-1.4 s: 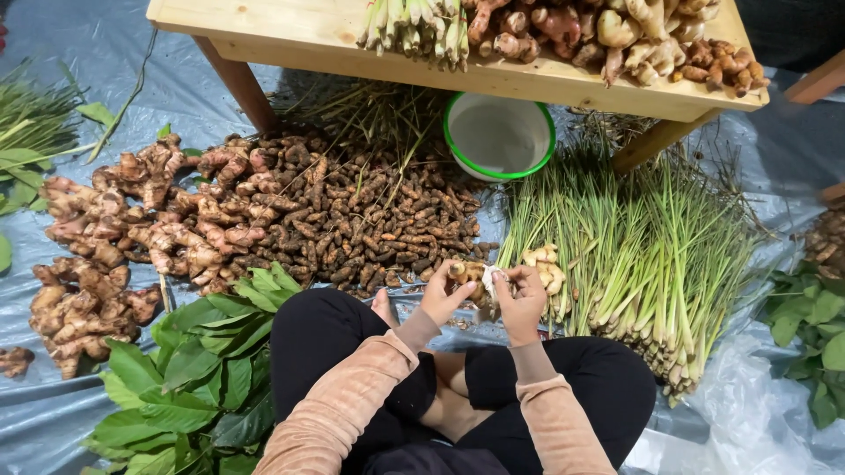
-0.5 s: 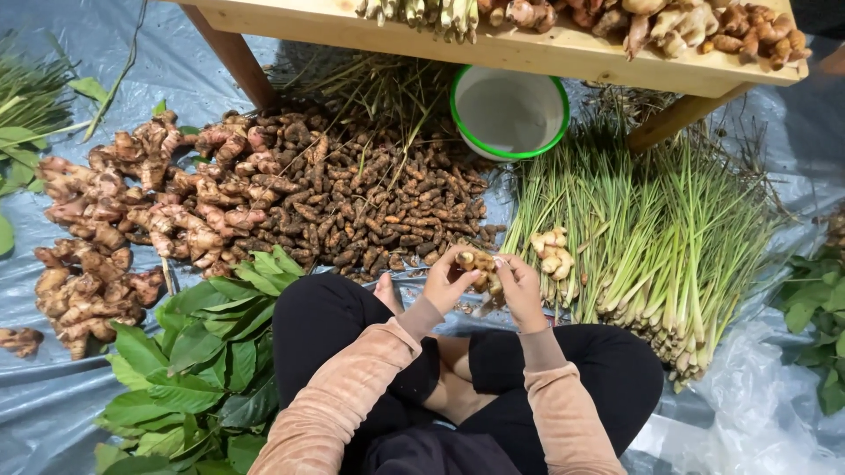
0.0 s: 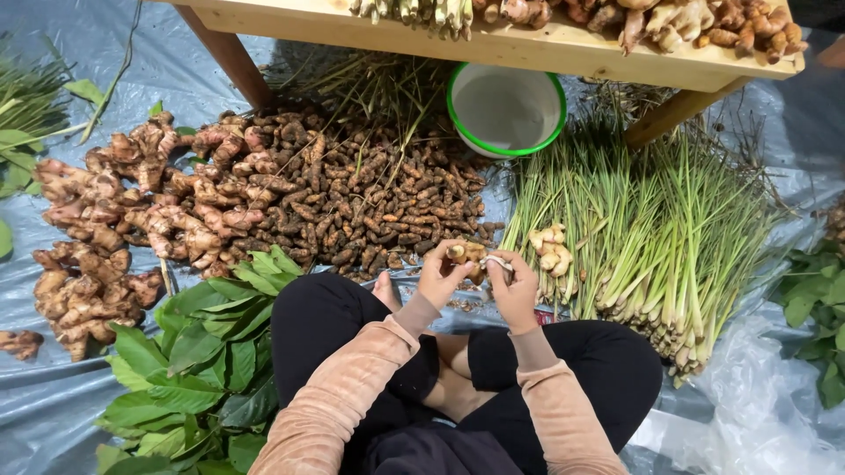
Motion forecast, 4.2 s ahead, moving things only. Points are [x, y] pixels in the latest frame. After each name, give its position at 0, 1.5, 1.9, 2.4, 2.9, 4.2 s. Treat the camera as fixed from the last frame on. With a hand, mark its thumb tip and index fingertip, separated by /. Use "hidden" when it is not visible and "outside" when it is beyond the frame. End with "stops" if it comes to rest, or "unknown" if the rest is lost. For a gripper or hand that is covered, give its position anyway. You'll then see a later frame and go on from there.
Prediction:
large knobby ginger piece: [467, 256] [469, 243] [467, 232] [464, 242] [471, 242] [478, 249]
white wiping cloth: [496, 265] [498, 259] [509, 268] [488, 279] [491, 283] [510, 281]
left hand: [473, 264]/[467, 245] [453, 245]/[456, 226] [457, 245]/[450, 222] [454, 244]/[454, 230] [455, 246]/[457, 235] [464, 255]/[465, 242]
right hand: [489, 263]/[489, 256] [497, 263]/[502, 250] [512, 266]/[508, 255] [494, 279]/[490, 268] [470, 273]/[483, 265] [497, 270]/[502, 264]

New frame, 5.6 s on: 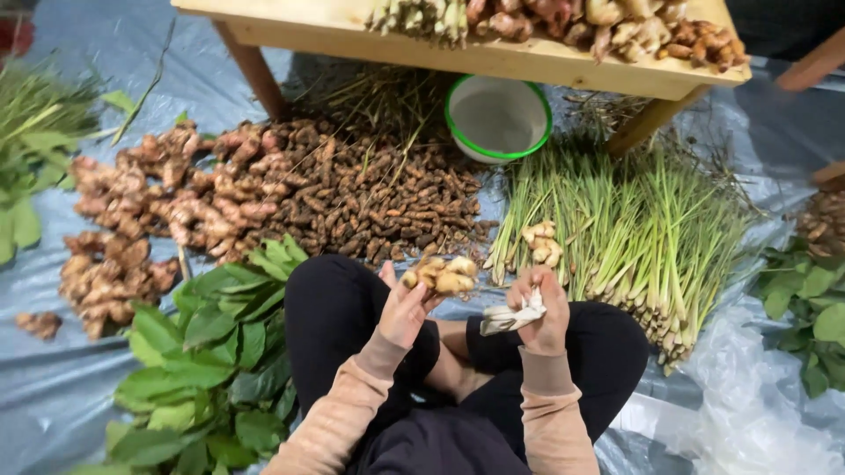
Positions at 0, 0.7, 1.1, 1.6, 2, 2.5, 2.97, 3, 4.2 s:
large knobby ginger piece: [441, 274] [452, 305] [451, 294] [472, 289] [448, 296] [456, 302] [464, 313] [464, 313] [464, 325]
white wiping cloth: [512, 314] [475, 302] [507, 318] [492, 304] [471, 331] [507, 330] [503, 350] [503, 351] [496, 361]
left hand: [423, 287]/[427, 266] [458, 317]/[456, 287] [436, 295]/[440, 272] [460, 304]/[438, 262] [440, 302]/[447, 277] [459, 327]/[456, 289] [466, 334]/[470, 299] [467, 335]/[469, 299] [469, 347]/[473, 308]
right hand: [547, 274]/[537, 280] [489, 291]/[472, 282] [539, 280]/[535, 270] [473, 305]/[492, 286] [472, 332]/[473, 312] [519, 329]/[516, 315] [488, 337]/[495, 322] [486, 336]/[493, 321] [478, 339]/[489, 324]

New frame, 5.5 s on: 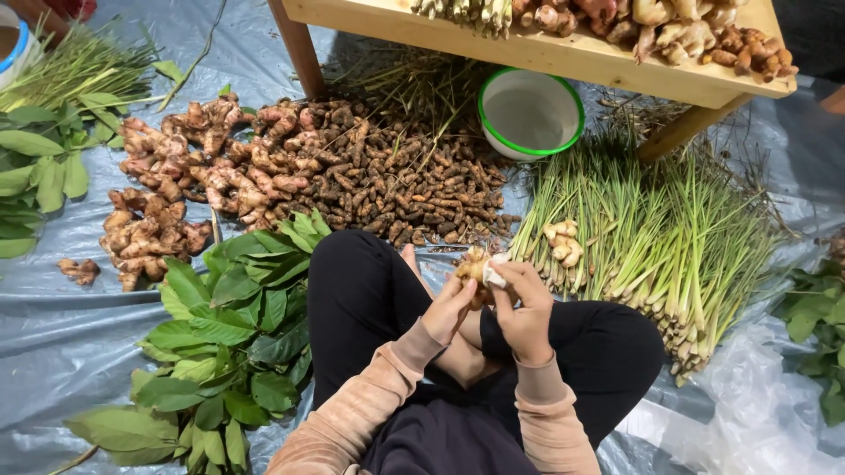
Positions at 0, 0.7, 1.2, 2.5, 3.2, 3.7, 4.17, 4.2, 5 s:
large knobby ginger piece: [473, 269] [477, 284] [476, 274] [466, 264] [458, 271] [459, 280] [460, 271] [457, 270] [486, 275]
white wiping cloth: [495, 272] [490, 277] [505, 290] [486, 327] [496, 325] [464, 274] [462, 293] [459, 295] [513, 329]
left hand: [472, 283]/[474, 263] [482, 300]/[484, 272] [470, 279]/[476, 261] [447, 259]/[463, 244] [428, 253]/[457, 244] [442, 265]/[468, 256] [432, 260]/[473, 252] [431, 258]/[451, 251] [463, 245]/[493, 248]
right hand: [488, 281]/[489, 267] [488, 275]/[482, 278] [517, 272]/[516, 267] [518, 280]/[503, 278] [484, 296]/[510, 298] [466, 285]/[459, 280] [481, 298]/[466, 294] [479, 301]/[463, 300] [521, 290]/[500, 291]

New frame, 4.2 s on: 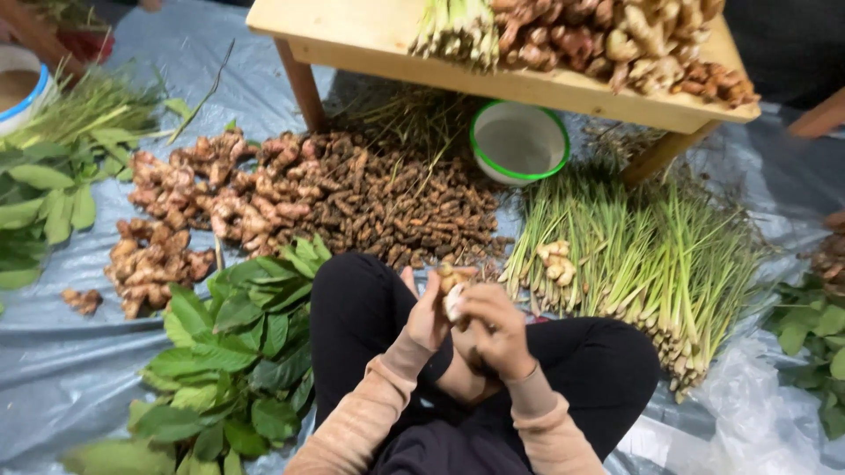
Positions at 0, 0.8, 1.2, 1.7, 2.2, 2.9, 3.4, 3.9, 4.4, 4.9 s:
large knobby ginger piece: [453, 282] [481, 286] [489, 278] [484, 268] [487, 261] [468, 274] [487, 262] [669, 115] [683, 54] [686, 49]
white wiping cloth: [456, 303] [508, 339] [511, 332] [506, 319] [503, 311] [499, 321] [495, 315] [618, 183] [684, 85] [659, 133]
left hand: [427, 271]/[446, 265] [458, 258]/[486, 260] [467, 251]/[499, 256] [462, 247]/[489, 248] [463, 249]/[486, 244] [450, 253]/[476, 261] [450, 252]/[470, 249] [456, 271]/[467, 273] [461, 284]/[467, 285] [465, 286]/[471, 285]
right hand: [474, 309]/[459, 308] [514, 301]/[494, 303] [510, 298]/[495, 296] [497, 290]/[489, 280] [501, 278]/[497, 267] [481, 293]/[487, 268] [501, 282]/[502, 265] [651, 137]/[679, 124] [676, 81]/[686, 56] [685, 81]/[689, 59]

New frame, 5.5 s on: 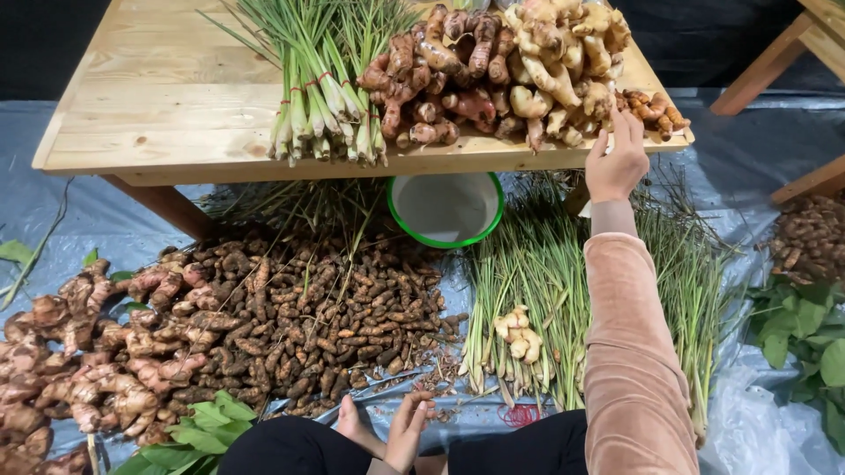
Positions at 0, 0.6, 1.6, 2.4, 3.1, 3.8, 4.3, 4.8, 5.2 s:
white wiping cloth: [588, 207] [580, 224] hidden outside [432, 412] [487, 364] [415, 401] [433, 393] [408, 415]
small pale ginger piece: [512, 322] [512, 322] [495, 320] [451, 421] [436, 391] [430, 372] [427, 387] [427, 386] [425, 377]
left hand: [423, 405]/[430, 396] [419, 401]/[422, 387] [400, 391]/[415, 387] [430, 434]/[450, 408] [427, 417]/[428, 392] [418, 411]/[421, 386] [416, 412]/[418, 388] [417, 423]/[421, 397] [417, 406]/[419, 388]
right hand: [606, 134]/[613, 110] [613, 161]/[641, 136] [486, 339]/[498, 311] outside/[444, 441] [449, 380]/[440, 374] [520, 356]/[512, 345] [417, 417]/[425, 394] [440, 406]/[439, 398] [419, 436]/[420, 432]

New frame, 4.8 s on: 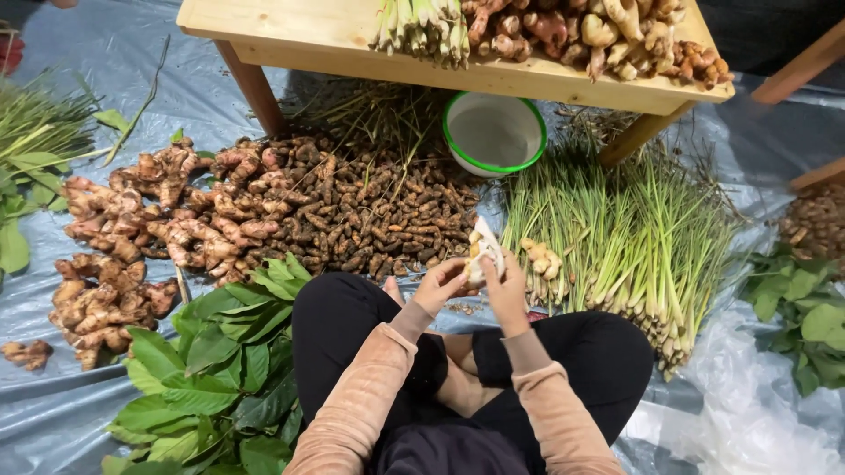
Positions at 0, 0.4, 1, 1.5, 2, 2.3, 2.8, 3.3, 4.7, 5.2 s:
white wiping cloth: [487, 247] [472, 246] [494, 276] [472, 258] [482, 243] [443, 263] [482, 243] [477, 295] [554, 394] [524, 379]
small pale ginger piece: [475, 257] [470, 259] [464, 249] [461, 268] [457, 268] [455, 267] [450, 265] [449, 267] [499, 381] [496, 371]
left hand: [467, 276]/[472, 260] [464, 272]/[466, 263] [447, 258]/[457, 248] [447, 256]/[460, 241] [430, 249]/[460, 246] [424, 257]/[444, 254] [422, 247]/[450, 241] [418, 257]/[444, 249] [506, 377]/[507, 357] [481, 364]/[487, 355]
right hand: [492, 256]/[491, 252] [478, 262]/[478, 262] [505, 277]/[497, 267] [458, 278]/[469, 269] [475, 261]/[475, 255] [445, 281]/[431, 276] [490, 257]/[487, 246] [493, 293]/[480, 282] [582, 398]/[573, 384] [536, 379]/[531, 367]

